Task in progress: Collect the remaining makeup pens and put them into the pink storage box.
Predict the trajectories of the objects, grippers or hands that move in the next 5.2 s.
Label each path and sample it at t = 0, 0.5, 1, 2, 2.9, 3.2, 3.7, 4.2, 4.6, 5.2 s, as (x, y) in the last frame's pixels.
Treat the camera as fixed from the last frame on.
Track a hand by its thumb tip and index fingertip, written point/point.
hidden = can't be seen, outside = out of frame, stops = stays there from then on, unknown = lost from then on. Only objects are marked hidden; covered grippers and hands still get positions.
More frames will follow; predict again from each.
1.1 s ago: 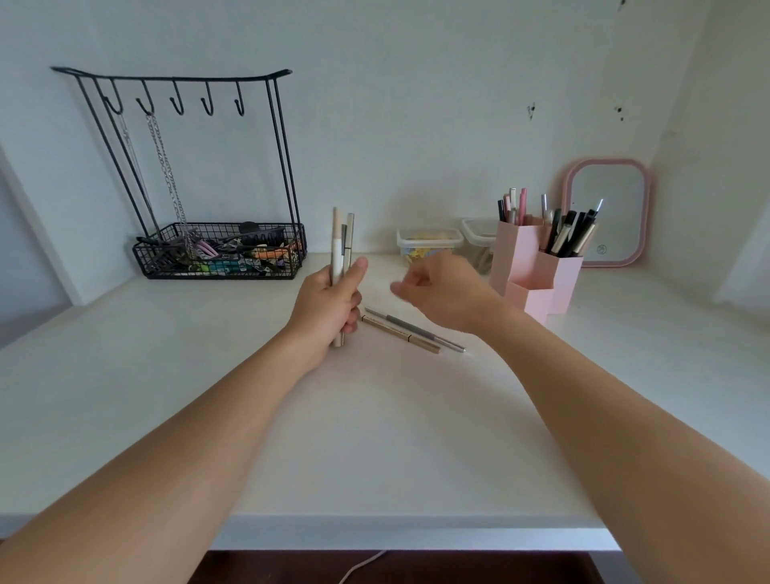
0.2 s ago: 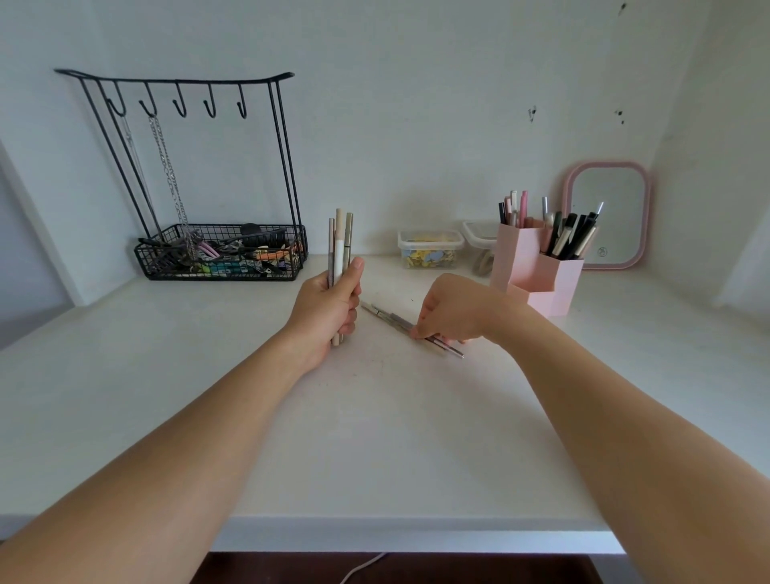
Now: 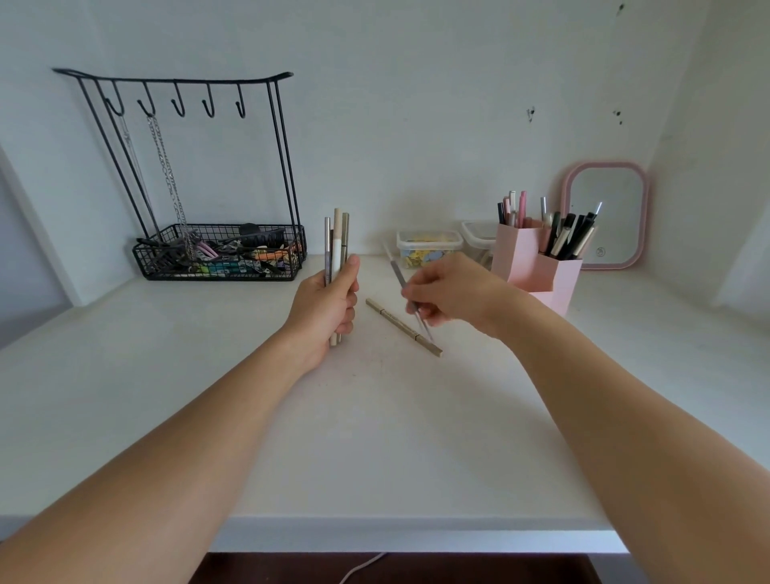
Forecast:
bunch of makeup pens: (336, 276) (367, 280) (341, 277) (339, 278) (329, 268) (338, 270) (331, 272) (358, 264) (419, 265) (534, 256)
slim silver-gray makeup pen: (408, 293) (376, 274) (349, 269) (347, 272) (330, 256) (341, 258) (333, 260) (364, 249) hidden hidden
slim gold makeup pen: (404, 328) (404, 328) (404, 328) (391, 266) hidden hidden hidden hidden hidden hidden
pink hexagonal pen holder: (535, 275) (535, 275) (535, 275) (535, 275) (535, 275) (535, 275) (511, 276) (412, 302) stops
left hand: (358, 255)/(351, 289) (380, 309)/(376, 299) (369, 267)/(365, 277) (369, 258)/(361, 290) (358, 261)/(361, 287) (369, 267)/(345, 293) (364, 265)/(334, 289) (388, 275)/(369, 297) (422, 286)/(427, 270) (382, 272)/(359, 255)
right hand: (406, 293)/(408, 305) (372, 285)/(376, 287) (383, 280)/(396, 284) (392, 275)/(382, 282) (422, 276)/(421, 277) (538, 199)/(610, 195) (496, 280)/(514, 262) (442, 225)/(479, 200) (370, 245)/(373, 287) (519, 214)/(523, 244)

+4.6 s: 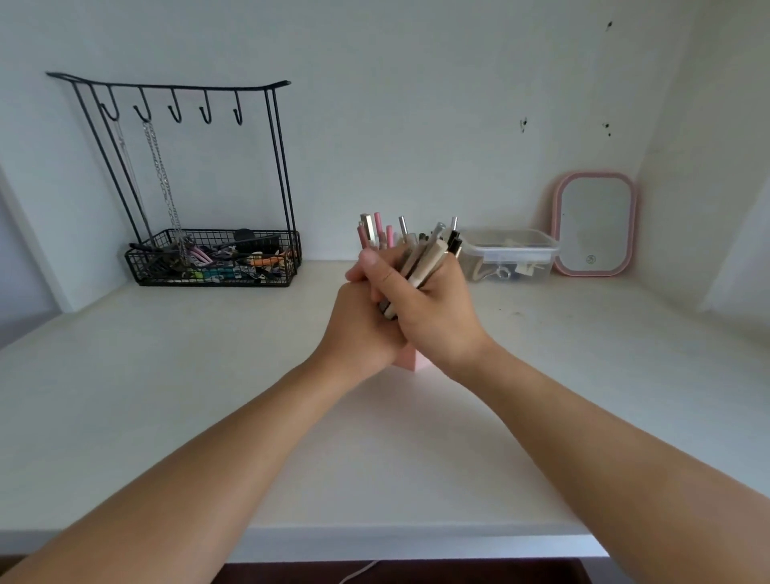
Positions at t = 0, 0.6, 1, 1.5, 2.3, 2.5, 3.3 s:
bunch of makeup pens: (415, 272) (527, 263) (492, 242) (438, 271) (445, 287) (438, 290) (400, 272)
pink hexagonal pen holder: (410, 313) (410, 313) (410, 313) (410, 313) (410, 313) (410, 313) (355, 289)
left hand: (419, 294)/(424, 278) (379, 280)/(356, 263) (406, 303)/(377, 265) (400, 303)/(387, 276) (401, 298)/(385, 269) (393, 297)/(380, 269) (337, 257)/(329, 264)
right hand: (368, 253)/(371, 294) (513, 223)/(516, 252) (482, 181)/(490, 241) (399, 246)/(413, 277) (435, 234)/(434, 224) (476, 205)/(477, 189) (358, 322)/(388, 310)

